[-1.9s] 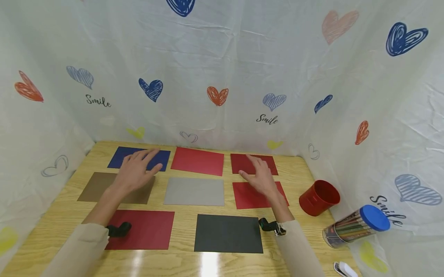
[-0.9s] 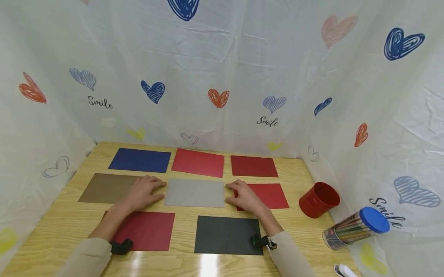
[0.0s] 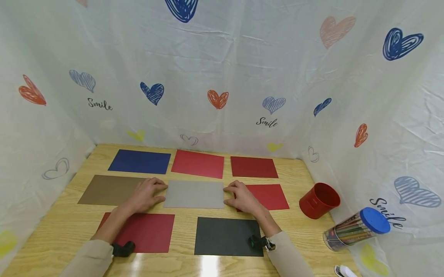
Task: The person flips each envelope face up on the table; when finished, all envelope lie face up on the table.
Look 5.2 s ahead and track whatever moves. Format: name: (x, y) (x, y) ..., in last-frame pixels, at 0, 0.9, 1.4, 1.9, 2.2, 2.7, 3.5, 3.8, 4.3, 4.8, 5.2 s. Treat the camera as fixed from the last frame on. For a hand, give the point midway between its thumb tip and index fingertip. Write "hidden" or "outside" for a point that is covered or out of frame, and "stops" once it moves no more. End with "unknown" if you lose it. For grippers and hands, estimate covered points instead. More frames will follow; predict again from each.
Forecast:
light gray envelope: (195, 194) (195, 193) (196, 193) (195, 192) (196, 193) (196, 190) (198, 185) (198, 186) (198, 188) (197, 191) (197, 192)
right hand: (221, 197) (220, 197) (221, 198) (221, 197) (222, 197) (222, 194) (225, 187) (226, 185) (224, 189) (221, 193) (221, 194)

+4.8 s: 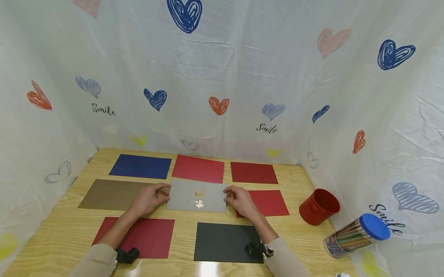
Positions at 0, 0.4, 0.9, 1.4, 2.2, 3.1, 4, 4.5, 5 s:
left hand: (166, 194) (166, 196) (166, 197) (165, 197) (166, 192) (171, 168) stops
right hand: (221, 198) (221, 199) (221, 199) (220, 200) (220, 197) (221, 173) (219, 174) (221, 174) (223, 174)

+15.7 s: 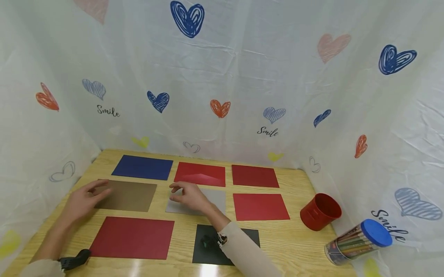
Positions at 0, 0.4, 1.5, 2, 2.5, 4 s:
left hand: (104, 188) (94, 191) (85, 194) stops
right hand: (166, 194) (155, 198) (150, 202) (151, 203) (152, 202) (158, 192)

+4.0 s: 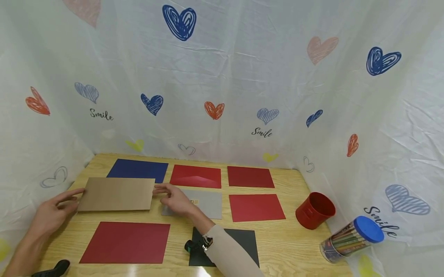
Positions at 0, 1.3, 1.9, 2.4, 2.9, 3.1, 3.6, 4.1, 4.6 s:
brown envelope: (118, 194) (121, 190) (123, 190) (123, 191) (127, 195) (127, 197) (126, 199) stops
left hand: (78, 198) (79, 193) (80, 192) (82, 192) (87, 196) (87, 196) stops

